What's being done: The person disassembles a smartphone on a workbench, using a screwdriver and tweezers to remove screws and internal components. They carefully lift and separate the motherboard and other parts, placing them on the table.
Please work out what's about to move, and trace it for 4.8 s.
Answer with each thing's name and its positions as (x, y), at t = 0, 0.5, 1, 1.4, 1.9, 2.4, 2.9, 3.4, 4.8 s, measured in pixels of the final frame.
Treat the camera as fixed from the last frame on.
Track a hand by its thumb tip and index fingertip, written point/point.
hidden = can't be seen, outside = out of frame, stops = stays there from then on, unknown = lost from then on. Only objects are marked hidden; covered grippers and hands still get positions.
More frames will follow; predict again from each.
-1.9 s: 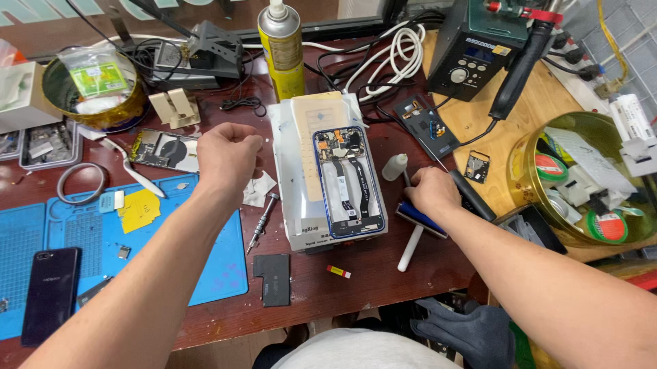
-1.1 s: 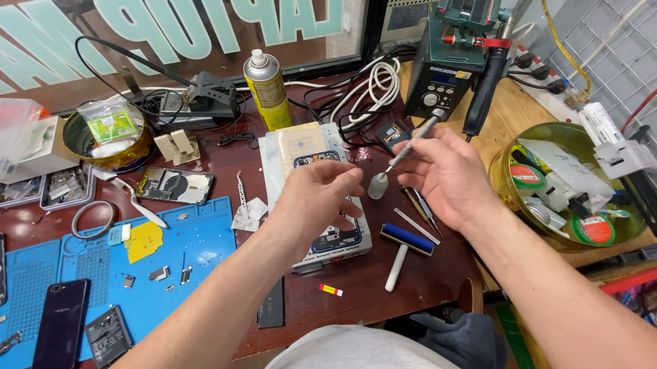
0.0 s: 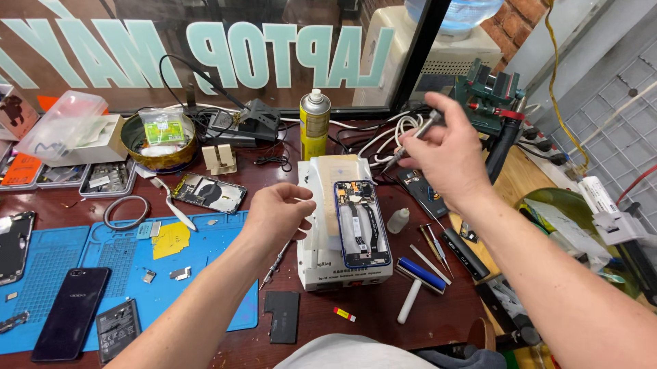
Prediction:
silver precision screwdriver: (413, 140) (401, 171) (383, 172) (362, 174) (359, 175) (360, 173) (360, 170) hidden hidden
left hand: (315, 203)/(313, 198) (337, 222)/(326, 196) (338, 226)/(327, 195) (339, 228)/(330, 196) stops
right hand: (406, 137)/(424, 101) (398, 171)/(406, 144) (375, 176)/(386, 156) (354, 176)/(364, 158) (355, 176)/(361, 157) (354, 175)/(358, 156) (352, 177)/(351, 156) (332, 175)/(327, 164) (332, 176)/(324, 167)

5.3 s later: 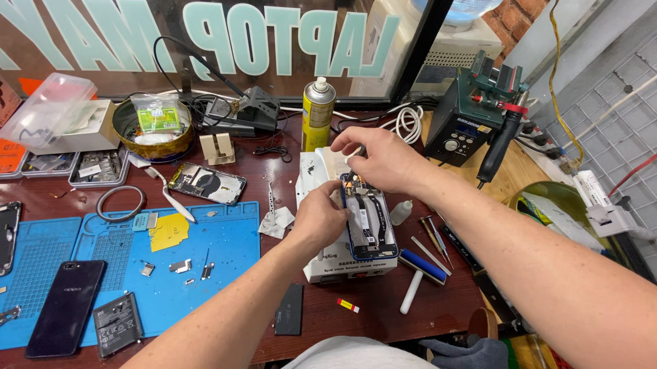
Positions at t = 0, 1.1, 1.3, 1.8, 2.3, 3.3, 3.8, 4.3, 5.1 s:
silver precision screwdriver: (354, 155) (419, 176) (436, 179) (461, 177) (463, 162) hidden hidden hidden (447, 188)
left hand: (347, 214)/(340, 183) (339, 184)/(352, 158) (338, 186)/(358, 156) (336, 195)/(353, 171) (382, 162)/(382, 150) (341, 161)/(334, 150) (335, 160)/(330, 150) (319, 166)/(315, 155) (320, 192)/(312, 188)
right hand: (353, 159)/(337, 148) (413, 167)/(411, 152) (428, 169)/(426, 155) (451, 167)/(449, 152) (420, 165)/(419, 155) (367, 178)/(368, 179) (362, 175)/(361, 174) (366, 169)/(359, 168) (450, 167)/(449, 172)

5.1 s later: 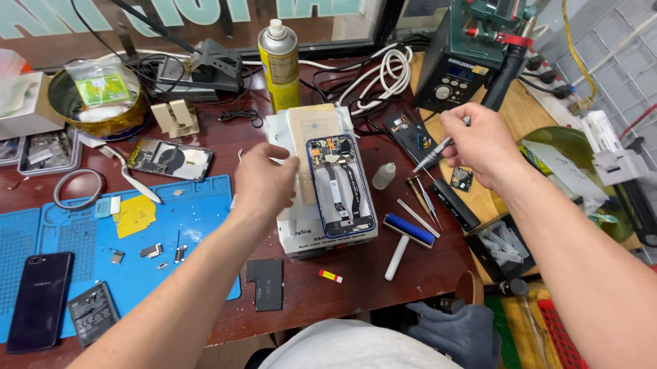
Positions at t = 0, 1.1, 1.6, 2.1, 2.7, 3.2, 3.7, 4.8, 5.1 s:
silver precision screwdriver: (436, 151) (414, 208) stops
opened blue smartphone frame: (341, 186) (341, 186) (341, 186) (341, 186) (347, 189) (328, 181) (326, 190) (313, 179) (309, 177)
curved metal tweezers: hidden (239, 151) (301, 103) (385, 153) (373, 171) (366, 174) (366, 171) (376, 156) (370, 159)
left hand: (295, 163)/(287, 158) (241, 165)/(230, 169) (302, 118)/(303, 120) (317, 168)/(291, 154) (323, 192)/(318, 196) (311, 174)/(315, 167) (310, 181)/(297, 166) (335, 172)/(323, 182) (325, 169)/(323, 183)
right hand: (444, 122)/(444, 128) (451, 124)/(455, 117) (331, 92)/(308, 103) (378, 144)/(371, 130) (364, 187)/(367, 184) (353, 181)/(359, 185) (370, 173)/(360, 169) (379, 155)/(366, 151) (373, 157)/(360, 153)

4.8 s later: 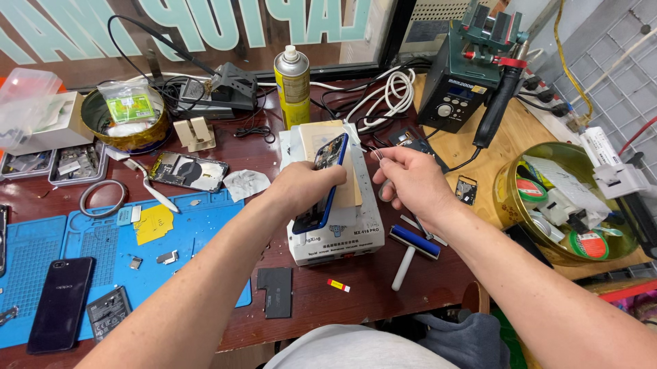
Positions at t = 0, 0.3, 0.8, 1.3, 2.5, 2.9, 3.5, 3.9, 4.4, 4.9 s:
opened blue smartphone frame: (321, 184) (317, 182) (329, 181) (333, 184) (323, 188) (323, 188) (323, 188) (323, 188) (336, 181) (334, 186)
curved metal tweezers: (380, 160) (375, 162) (415, 179) (396, 182) (411, 193) (389, 231) (385, 236) stops
small metal phone component: (195, 202) (195, 202) (195, 202) (195, 202) hidden hidden hidden (345, 121) (403, 135) (386, 139)
left hand: (342, 177)/(330, 188) (332, 173)/(330, 188) (348, 193)/(312, 158) (363, 197)/(318, 150) (191, 206)/(193, 203) (189, 209)/(193, 204) (242, 161)/(239, 158) (347, 133)/(338, 129) (366, 176)/(324, 144) (348, 166)/(314, 141)
right hand: (383, 162)/(370, 158) (377, 163)/(365, 160) (410, 159)/(408, 161) (394, 158)/(393, 160) (413, 179)/(413, 180) (390, 217)/(395, 218) (386, 148)/(384, 151) (353, 126)/(344, 128) (406, 130)/(403, 128) (389, 136)/(385, 135)

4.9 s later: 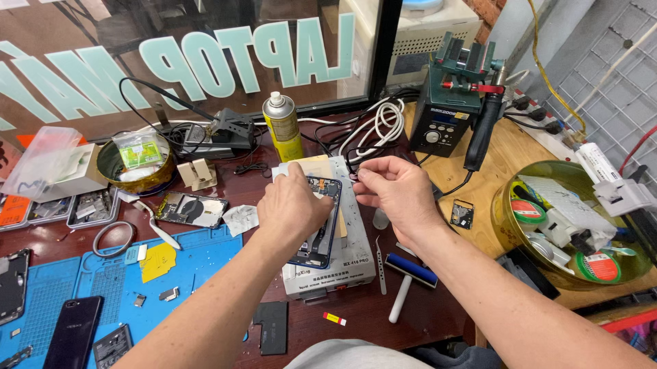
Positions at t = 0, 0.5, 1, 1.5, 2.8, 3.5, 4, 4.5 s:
opened blue smartphone frame: (317, 221) (313, 215) (315, 198) (309, 202) (312, 219) (312, 225) (312, 224) (316, 221)
small metal phone component: (354, 177) (342, 181) (295, 179) (285, 181) hidden (331, 187) hidden hidden
left hand: (327, 202)/(295, 180) (333, 211)/(300, 181) (310, 182)/(300, 167) (307, 186)/(292, 168) (330, 218)/(286, 187) (330, 227)/(290, 194) (334, 229)/(289, 191) (335, 229)/(294, 186)
right hand: (363, 172)/(359, 171) (355, 175)/(354, 174) (325, 150)/(322, 147) (315, 151)/(314, 150) (337, 180)/(335, 183) (354, 186)/(349, 181) (341, 191)/(340, 189) (346, 192)/(346, 197)

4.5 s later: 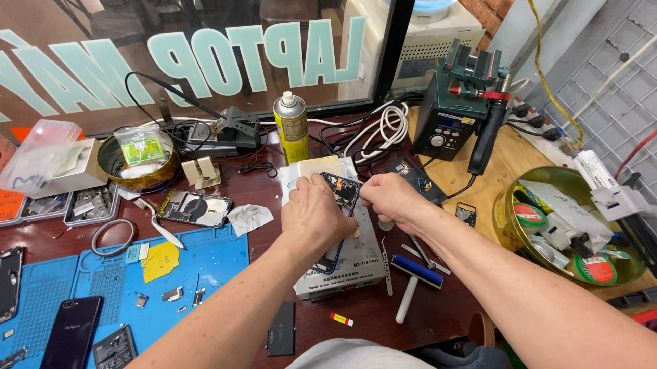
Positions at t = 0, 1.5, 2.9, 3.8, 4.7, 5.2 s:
small metal phone component: hidden hidden (363, 202) (378, 189) (371, 171) (362, 170)
left hand: (355, 231)/(313, 187) (357, 233)/(318, 195) (359, 233)/(319, 195) (359, 233)/(321, 187) (358, 168)/(360, 158) (364, 176)/(360, 161)
right hand: (362, 194)/(362, 199) (363, 196)/(361, 198) (366, 199)/(364, 202) (382, 189)/(381, 191) (374, 178)/(367, 161) (375, 174)/(370, 170)

